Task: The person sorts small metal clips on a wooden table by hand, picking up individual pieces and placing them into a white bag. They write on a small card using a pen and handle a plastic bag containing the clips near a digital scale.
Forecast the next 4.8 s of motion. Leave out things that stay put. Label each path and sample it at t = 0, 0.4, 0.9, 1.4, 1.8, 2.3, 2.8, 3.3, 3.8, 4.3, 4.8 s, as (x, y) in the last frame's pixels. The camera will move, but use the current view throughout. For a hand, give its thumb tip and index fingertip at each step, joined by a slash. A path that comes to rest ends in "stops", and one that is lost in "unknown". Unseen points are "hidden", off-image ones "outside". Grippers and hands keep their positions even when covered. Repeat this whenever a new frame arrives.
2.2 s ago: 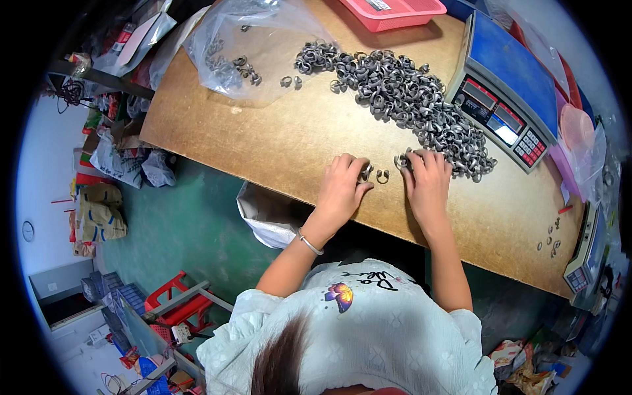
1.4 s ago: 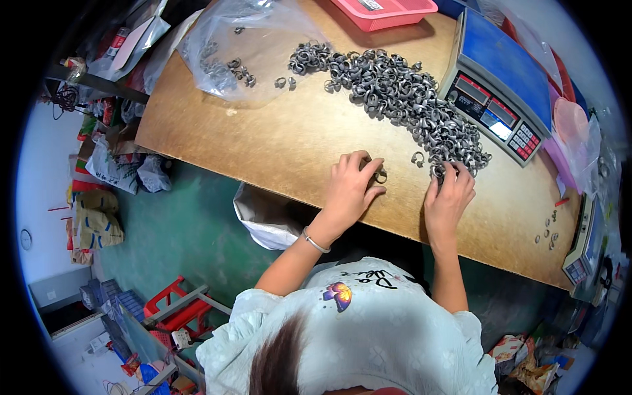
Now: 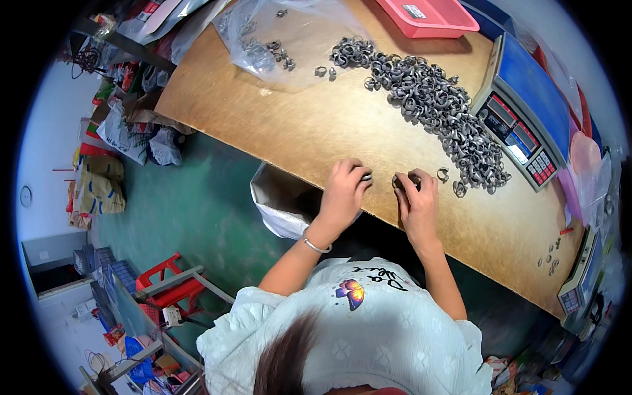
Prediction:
small bunch of metal clips: (365, 177) (333, 176) (303, 194) hidden hidden hidden hidden hidden hidden hidden hidden
open ring metal clip: (397, 182) (379, 178) (373, 178) (368, 176) (303, 202) hidden hidden hidden hidden hidden hidden
left hand: (368, 182)/(368, 173) (338, 180)/(333, 170) (303, 196)/(301, 187) (376, 193)/(379, 177) (306, 204)/(301, 191) (408, 183)/(416, 167) (417, 197)/(429, 180) (316, 207)/(314, 198) (406, 190)/(416, 182) (371, 189)/(378, 177) (398, 185)/(399, 168)
right hand: (397, 190)/(399, 176) (382, 186)/(381, 172) (376, 186)/(375, 172) (436, 189)/(439, 175) (415, 195)/(418, 180) (429, 191)/(439, 180) (425, 198)/(427, 180) (420, 195)/(424, 184) (427, 196)/(449, 168) (440, 200)/(448, 180) (447, 193)/(455, 183)

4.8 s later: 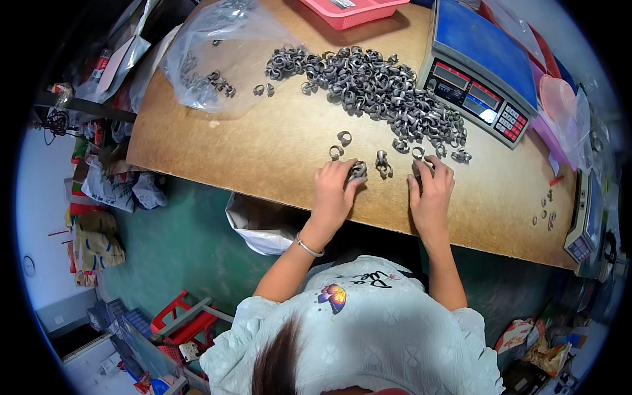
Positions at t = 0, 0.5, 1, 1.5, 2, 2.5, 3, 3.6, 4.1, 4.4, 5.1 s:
open ring metal clip: (336, 152) (336, 152) (336, 152) (336, 152) (345, 167) (339, 171) (338, 171) (338, 171) (320, 198) hidden hidden
small bunch of metal clips: (357, 171) (330, 163) (320, 168) (320, 168) (318, 175) (317, 179) (305, 188) (274, 217) hidden hidden hidden
small bunch of metal clips: hidden hidden hidden hidden hidden hidden hidden hidden (402, 163) (402, 163) (360, 176)
left hand: (359, 180)/(356, 163) (332, 170)/(334, 152) (351, 205)/(352, 181) (288, 219)/(284, 207) (316, 179)/(313, 173) (324, 189)/(316, 169) (324, 196)/(305, 168) (286, 216)/(275, 202) (324, 206)/(320, 193) (314, 204)/(306, 186) (356, 187)/(353, 169)
right hand: (413, 176)/(418, 163) (406, 171)/(408, 157) (363, 193)/(361, 179) (372, 183)/(369, 172) (349, 176)/(346, 167) (355, 179)/(346, 159) (368, 187)/(367, 163) (377, 198)/(378, 181) (381, 197)/(380, 186) (408, 180)/(415, 160) (424, 196)/(426, 183)

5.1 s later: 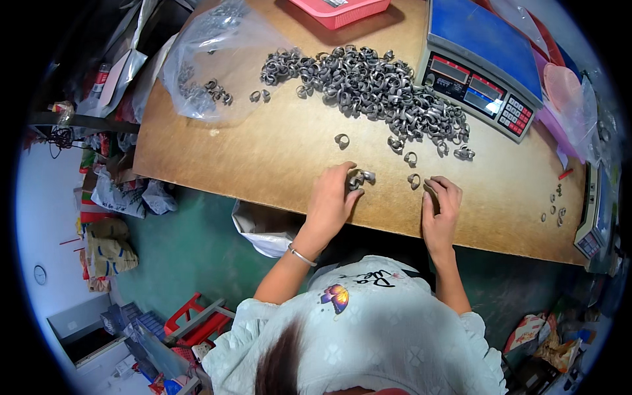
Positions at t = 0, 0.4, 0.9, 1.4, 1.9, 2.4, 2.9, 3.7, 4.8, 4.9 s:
small bunch of metal clips: (359, 179) (344, 179) (348, 180) (341, 178) (341, 178) (335, 183) hidden hidden hidden hidden
left hand: (357, 189)/(353, 172) (349, 192)/(339, 171) (352, 193)/(337, 167) (345, 193)/(335, 170) (346, 193)/(334, 167) (346, 194)/(346, 185) (372, 180)/(371, 152) (330, 200)/(330, 184) (332, 196)/(328, 172) (351, 182)/(347, 153)
right hand: (427, 195)/(429, 182) (411, 191)/(414, 178) (389, 198)/(388, 188) (392, 199)/(390, 192) (391, 200)/(389, 193) (398, 197)/(397, 188) (419, 180)/(421, 164) stops

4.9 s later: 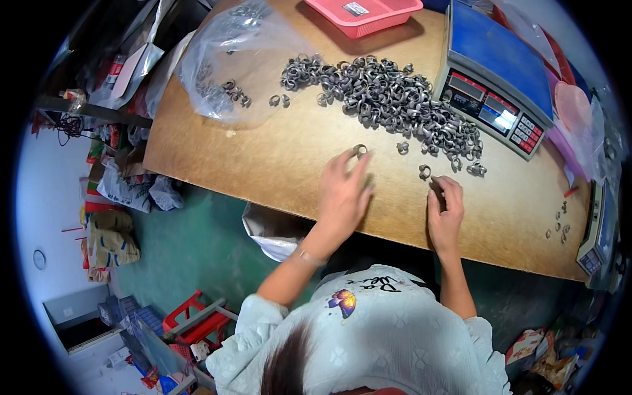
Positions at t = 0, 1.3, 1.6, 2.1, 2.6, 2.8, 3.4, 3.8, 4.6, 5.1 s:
open ring metal clip: (359, 151) (352, 160) (348, 181) (345, 189) (341, 197) hidden hidden hidden hidden hidden
open ring metal clip: (425, 172) (385, 174) (391, 178) (391, 179) (390, 178) (387, 180) hidden hidden hidden hidden
left hand: (367, 191)/(365, 163) (350, 175)/(355, 155) (348, 187)/(349, 174) (373, 196)/(378, 181) (349, 206)/(341, 186) (368, 203)/(348, 167) (381, 197)/(379, 179) (301, 234)/(296, 225) (365, 182)/(382, 166) (353, 195)/(352, 187)
right hand: (433, 193)/(433, 181) (393, 194)/(389, 176) (394, 189)/(395, 179) (397, 191)/(399, 177) (393, 192)/(396, 173) (390, 192)/(393, 172) (406, 184)/(401, 176) (429, 189)/(428, 178) (407, 196)/(405, 171) (392, 201)/(394, 181)

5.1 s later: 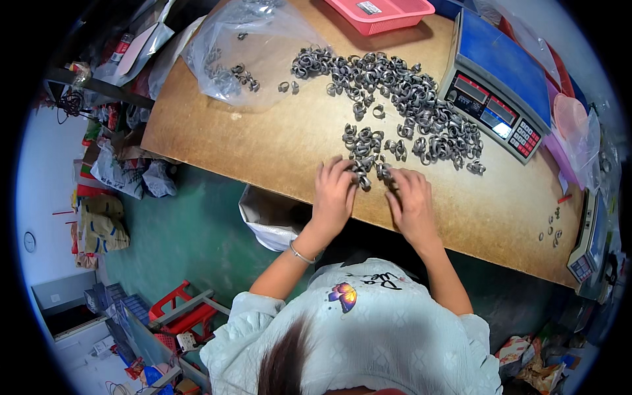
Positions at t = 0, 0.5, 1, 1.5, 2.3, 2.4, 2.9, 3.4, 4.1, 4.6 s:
small bunch of metal clips: hidden hidden (386, 187) (386, 187) (386, 187) (386, 187) (327, 212) hidden hidden hidden
left hand: (353, 186)/(353, 177) (382, 197)/(387, 181) (361, 181)/(366, 174) (387, 222)/(383, 194) (315, 220)/(314, 209) (343, 216)/(342, 202) (326, 229)/(334, 222) (361, 191)/(364, 174) (335, 224)/(344, 217) (334, 225)/(335, 220)
right hand: (392, 193)/(396, 173) (399, 196)/(400, 175) (407, 183)/(410, 171) (409, 203)/(414, 190) (401, 202)/(402, 189) (402, 200)/(405, 185) (402, 203)/(401, 194) (384, 179)/(387, 164) (391, 170)/(391, 160) (384, 184)/(389, 167)

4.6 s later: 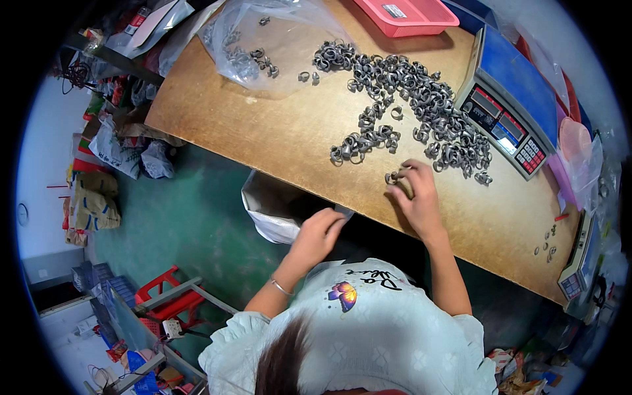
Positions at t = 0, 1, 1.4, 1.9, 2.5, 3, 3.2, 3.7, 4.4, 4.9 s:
small bunch of metal clips: hidden hidden hidden (403, 170) (406, 182) (398, 183) (396, 182) (416, 180) hidden hidden
left hand: (339, 221)/(340, 216) (380, 200)/(381, 175) (365, 208)/(369, 194) (300, 215)/(301, 207) (393, 188)/(397, 166) (388, 186)/(392, 174) (385, 186)/(387, 172) (405, 194)/(415, 173) (329, 188)/(324, 170) (353, 165)/(354, 149)
right hand: (393, 184)/(400, 168) (389, 188)/(392, 172) (410, 175)/(411, 160) (403, 178)/(406, 162) (409, 189)/(411, 175) (409, 187)/(408, 175) (409, 187)/(408, 174) (421, 187)/(420, 172) (361, 167)/(358, 148) (408, 167)/(409, 157)

